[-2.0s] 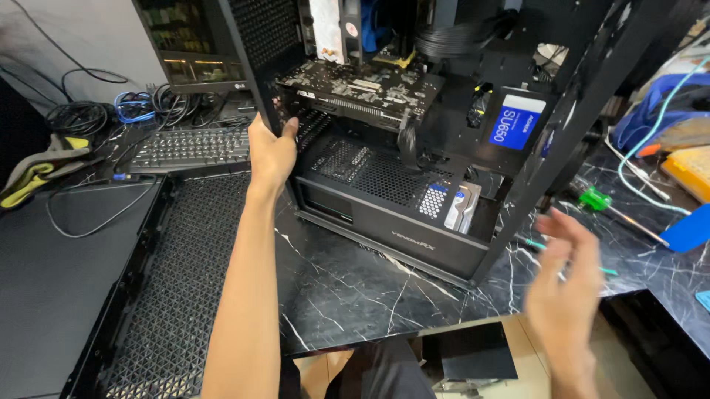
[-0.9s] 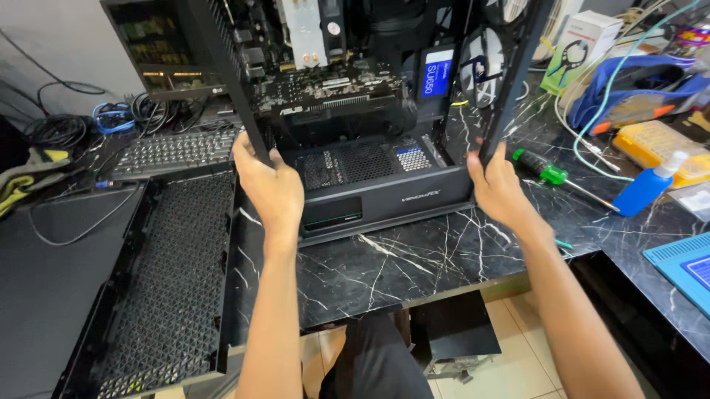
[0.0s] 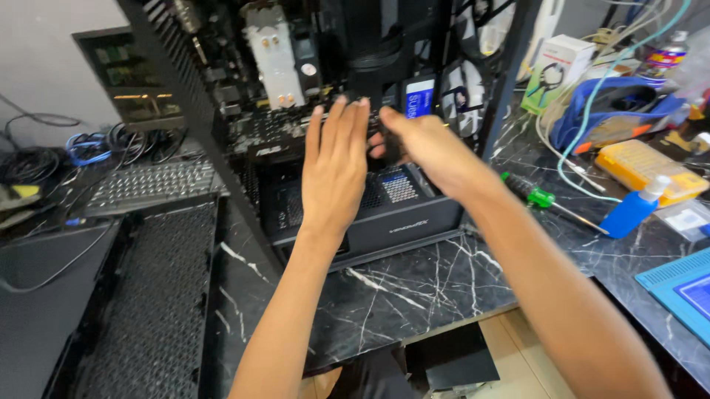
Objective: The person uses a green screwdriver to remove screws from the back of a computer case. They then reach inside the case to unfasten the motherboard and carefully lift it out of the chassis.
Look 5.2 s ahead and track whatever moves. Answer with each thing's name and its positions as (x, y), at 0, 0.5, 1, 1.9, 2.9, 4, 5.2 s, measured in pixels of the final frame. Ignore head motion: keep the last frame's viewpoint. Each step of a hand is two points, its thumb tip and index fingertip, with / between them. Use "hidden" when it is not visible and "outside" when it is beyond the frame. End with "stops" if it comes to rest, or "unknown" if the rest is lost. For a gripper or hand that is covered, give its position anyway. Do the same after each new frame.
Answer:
black power cable: (392, 144) (387, 158) (393, 149) (372, 144) (368, 146) (397, 176) (397, 194)
left hand: (357, 136)/(364, 101) (360, 137)/(368, 111) (362, 130)/(370, 110) (360, 127)/(366, 114) (366, 126)/(365, 113) (362, 126)/(369, 108) (441, 208)/(452, 191)
right hand: (381, 110)/(368, 143) (378, 118)/(371, 137) (383, 121)/(377, 139) (385, 121)/(373, 142) (384, 121)/(374, 148) (409, 161)/(389, 164) (533, 197)/(541, 178)

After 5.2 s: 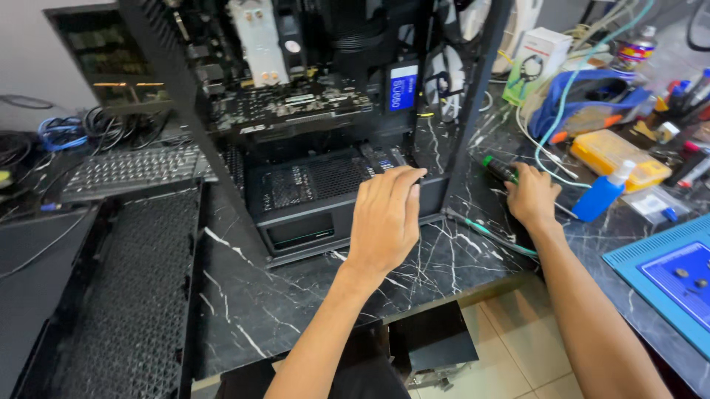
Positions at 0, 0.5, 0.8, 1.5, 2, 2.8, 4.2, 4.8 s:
black computer case: (319, 100) (319, 100) (319, 100) (318, 117) (327, 130) stops
green and black screwdriver: (521, 183) (537, 175) (439, 206) (188, 253) (208, 248) (208, 256) (204, 245) (213, 244)
left hand: (415, 187)/(425, 171) (428, 186)/(425, 164) (411, 207)/(423, 212) (196, 187)/(208, 157) (228, 209)/(229, 180) (221, 181)/(209, 163) (216, 182)/(219, 174) (217, 181)/(222, 175)
right hand: (507, 185)/(515, 166) (524, 178)/(575, 161) (437, 207)/(562, 178) (235, 286)/(245, 285) (248, 281)/(243, 296) (242, 278)/(251, 283) (256, 281)/(263, 244) (271, 279)/(257, 266)

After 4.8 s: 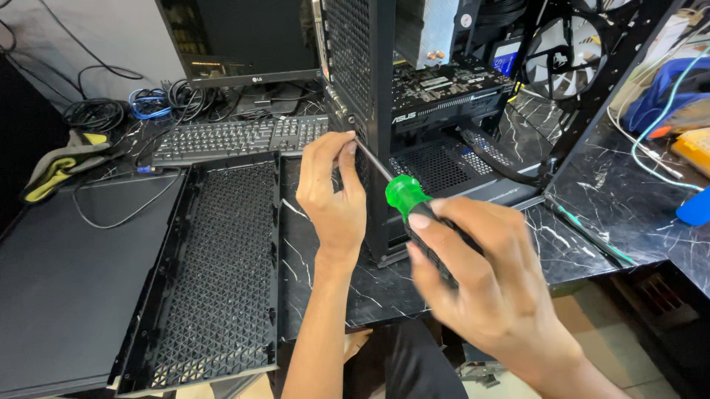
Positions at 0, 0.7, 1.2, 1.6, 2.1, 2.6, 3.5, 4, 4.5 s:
left hand: (345, 144)/(351, 138) (345, 142)/(338, 133) (344, 142)/(353, 130) (344, 143)/(352, 136) (344, 141)/(350, 133) (343, 143)/(352, 127) stops
right hand: (417, 242)/(422, 224) (409, 244)/(422, 259) (417, 248)/(412, 252) (396, 253)/(404, 254) (388, 270)/(398, 214) (400, 240)/(401, 246) (414, 246)/(404, 267) (387, 302)/(407, 229) (398, 238)/(405, 204)

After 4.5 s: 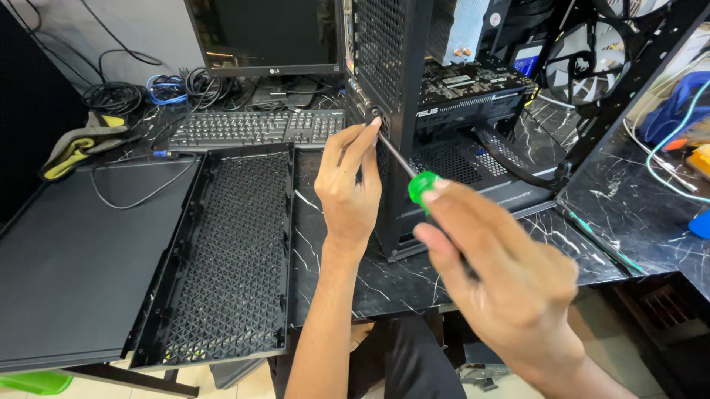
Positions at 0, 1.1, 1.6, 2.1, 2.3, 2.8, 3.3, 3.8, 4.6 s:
green and black screwdriver: (425, 188) (413, 199) (458, 258) (452, 229) (444, 207) (426, 195) (419, 182) (427, 176) (426, 185)
small metal screw: (378, 132) (377, 133) (368, 229) hidden hidden hidden hidden hidden hidden
left hand: (366, 139)/(378, 123) (364, 139)/(376, 126) (360, 228)/(367, 224) (335, 267)/(345, 260) (350, 256)/(339, 221) (455, 245)/(456, 253) (428, 141)/(447, 119) (452, 149)/(467, 129) (367, 170)/(427, 134)
right hand: (420, 229)/(429, 197) (419, 255)/(427, 247) (499, 285)/(546, 259) (471, 285)/(522, 272) (455, 267)/(499, 259) (434, 249)/(461, 241) (401, 243)/(439, 199) (425, 233)/(473, 202) (412, 261)/(453, 199)

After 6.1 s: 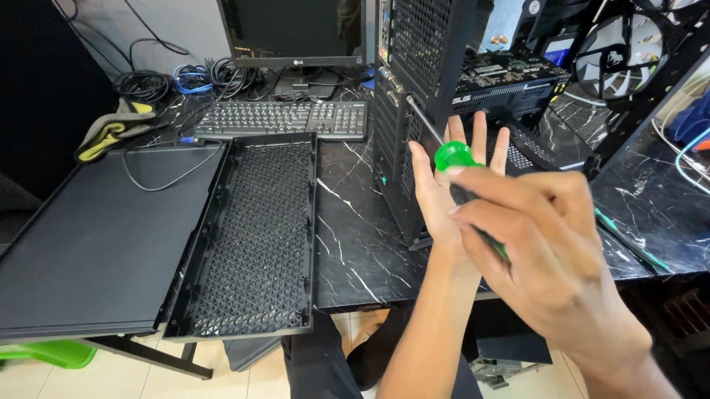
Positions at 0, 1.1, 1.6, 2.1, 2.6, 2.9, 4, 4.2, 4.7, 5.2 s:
green and black screwdriver: (454, 158) (467, 152) (460, 163) (467, 157) (467, 156) (463, 167) (464, 154) (457, 155) (453, 157) (449, 157)
left hand: (411, 144)/(454, 126) (413, 145)/(457, 124) (410, 147)/(454, 117) (410, 143)/(451, 125) (409, 143)/(454, 118) (409, 146)/(447, 124) (405, 132)/(392, 90) (399, 110)/(409, 86) (394, 110)/(407, 95) (388, 113)/(407, 90)
right hand: (456, 220)/(467, 210) (477, 194)/(511, 185) (451, 207)/(468, 177) (457, 215)/(495, 180) (460, 208)/(486, 164) (477, 211)/(472, 223) (466, 203)/(464, 185) (466, 206)/(477, 199) (440, 211)/(463, 196) (458, 210)/(466, 195)

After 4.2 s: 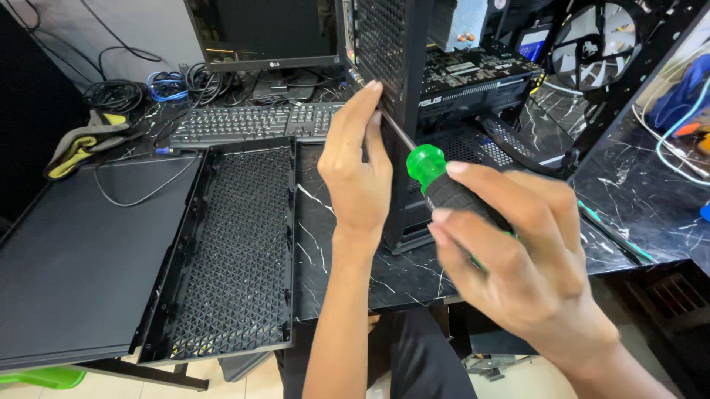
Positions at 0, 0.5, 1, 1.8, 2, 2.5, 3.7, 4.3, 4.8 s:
green and black screwdriver: (427, 165) (423, 168) (419, 168) (524, 210) (492, 195) (471, 250) (317, 248) stops
small metal screw: (378, 105) (380, 106) (379, 107) (366, 109) (354, 192) hidden hidden hidden hidden
left hand: (372, 115)/(379, 89) (368, 114)/(379, 98) (362, 117)/(379, 93) (356, 127)/(368, 114) (346, 191)/(346, 192) (347, 247)/(343, 244) (359, 264)/(359, 244) (511, 70)/(501, 74) (482, 65)/(458, 90)
right hand: (439, 219)/(449, 214) (412, 226)/(436, 210) (432, 224)/(437, 209) (528, 138)/(500, 126) (477, 130)/(446, 133) (459, 182)/(443, 172) (311, 247)/(320, 213) (510, 37)/(516, 35) (478, 33)/(494, 52)

